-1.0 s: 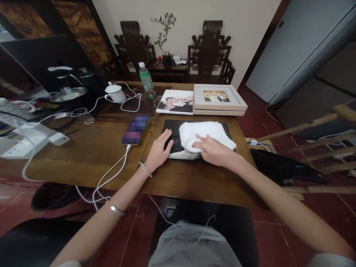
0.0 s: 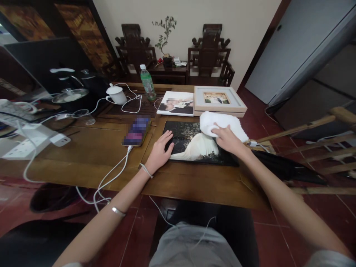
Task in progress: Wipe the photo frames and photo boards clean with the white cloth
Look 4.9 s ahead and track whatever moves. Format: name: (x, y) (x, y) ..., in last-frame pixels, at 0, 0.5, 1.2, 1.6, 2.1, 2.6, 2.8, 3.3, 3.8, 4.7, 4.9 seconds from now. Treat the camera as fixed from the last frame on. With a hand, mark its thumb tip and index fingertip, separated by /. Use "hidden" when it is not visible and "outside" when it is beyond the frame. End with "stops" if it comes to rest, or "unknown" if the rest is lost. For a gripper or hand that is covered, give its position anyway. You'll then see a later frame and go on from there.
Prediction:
folded white cloth: (222, 126) (227, 151) (229, 146) (226, 143) (225, 126) (229, 156) (227, 138) (229, 137) (229, 146) (228, 152) (225, 142)
right hand: (221, 138)/(209, 136) (234, 171)/(218, 171) (233, 164)/(219, 165) (232, 160)/(218, 160) (226, 136)/(215, 135) (238, 178)/(224, 180) (231, 153)/(218, 153) (231, 152)/(218, 150) (235, 164)/(222, 165) (233, 172)/(218, 173) (230, 159)/(215, 159)

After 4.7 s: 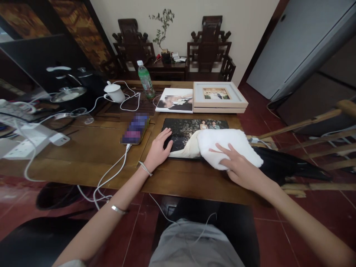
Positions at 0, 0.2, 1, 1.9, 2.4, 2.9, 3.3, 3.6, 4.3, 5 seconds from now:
folded white cloth: (228, 149) (225, 139) (228, 148) (225, 143) (223, 134) (224, 140) (220, 146) (213, 123) (202, 133) (199, 155)
right hand: (233, 169)/(218, 171) (230, 156)/(215, 157) (230, 166)/(215, 167) (226, 161)/(213, 161) (224, 149)/(210, 148) (224, 159)/(211, 158) (224, 165)/(209, 165) (211, 134)/(200, 133) (201, 146)/(187, 145) (193, 173)/(181, 173)

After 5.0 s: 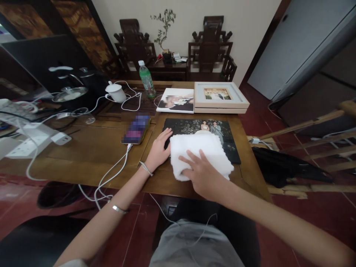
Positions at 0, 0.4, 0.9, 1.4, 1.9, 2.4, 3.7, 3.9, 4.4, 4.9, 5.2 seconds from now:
folded white cloth: (200, 155) (201, 118) (204, 156) (203, 126) (204, 145) (183, 119) (225, 125) (226, 144) (227, 126) (230, 147) (227, 148)
right hand: (194, 173)/(181, 173) (197, 127)/(187, 125) (203, 177)/(189, 178) (194, 140)/(184, 134) (210, 163)/(196, 165) (180, 128)/(171, 127) (212, 135)/(209, 134) (219, 161)/(212, 162) (217, 135)/(216, 136) (224, 162)/(220, 164) (223, 162)/(220, 165)

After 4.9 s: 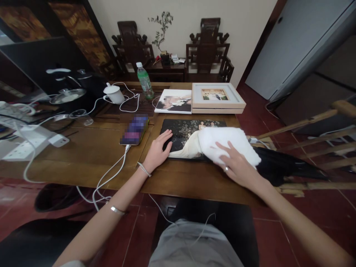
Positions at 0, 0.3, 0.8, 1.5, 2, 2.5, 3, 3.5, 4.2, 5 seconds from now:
folded white cloth: (227, 147) (224, 147) (221, 127) (209, 122) (210, 155) (204, 119) (207, 151) (201, 126) (209, 145) (198, 121)
right hand: (221, 161)/(218, 164) (221, 161)/(218, 164) (210, 137)/(207, 137) (207, 134)/(195, 132) (207, 175)/(195, 175) (201, 130)/(191, 127) (204, 170)/(191, 169) (191, 138)/(182, 133) (211, 162)/(197, 164) (197, 130)/(188, 132)

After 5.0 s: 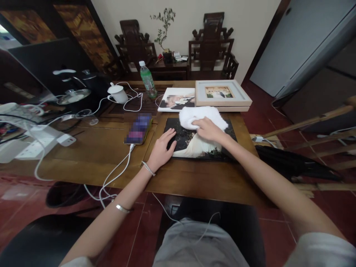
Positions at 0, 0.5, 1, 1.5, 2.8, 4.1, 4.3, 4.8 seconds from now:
folded white cloth: (202, 119) (235, 136) (232, 145) (227, 121) (213, 126) (204, 152) (205, 150) (203, 130)
right hand: (200, 129)/(191, 131) (233, 154)/(221, 153) (235, 165)/(223, 167) (225, 132)/(214, 130) (208, 138)/(197, 134) (199, 173)/(187, 172) (205, 171)/(190, 170) (196, 144)/(185, 139)

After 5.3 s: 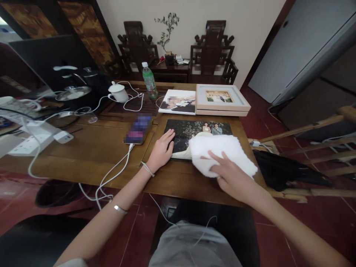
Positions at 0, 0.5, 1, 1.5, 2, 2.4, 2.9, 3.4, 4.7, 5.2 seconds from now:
folded white cloth: (221, 156) (225, 136) (191, 151) (216, 132) (189, 121) (232, 135) (232, 154) (227, 124) (227, 147) (221, 135)
left hand: (174, 142)/(178, 133) (174, 141)/(178, 131) (164, 135)/(169, 123) (176, 142)/(178, 134) stops
right hand: (223, 176)/(206, 174) (214, 148)/(205, 140) (187, 174)/(177, 176) (211, 145)/(200, 143) (185, 131)/(175, 129) (227, 150)/(216, 147) (233, 175)/(219, 176) (224, 135)/(213, 133) (224, 167)/(210, 163) (220, 150)/(206, 146)

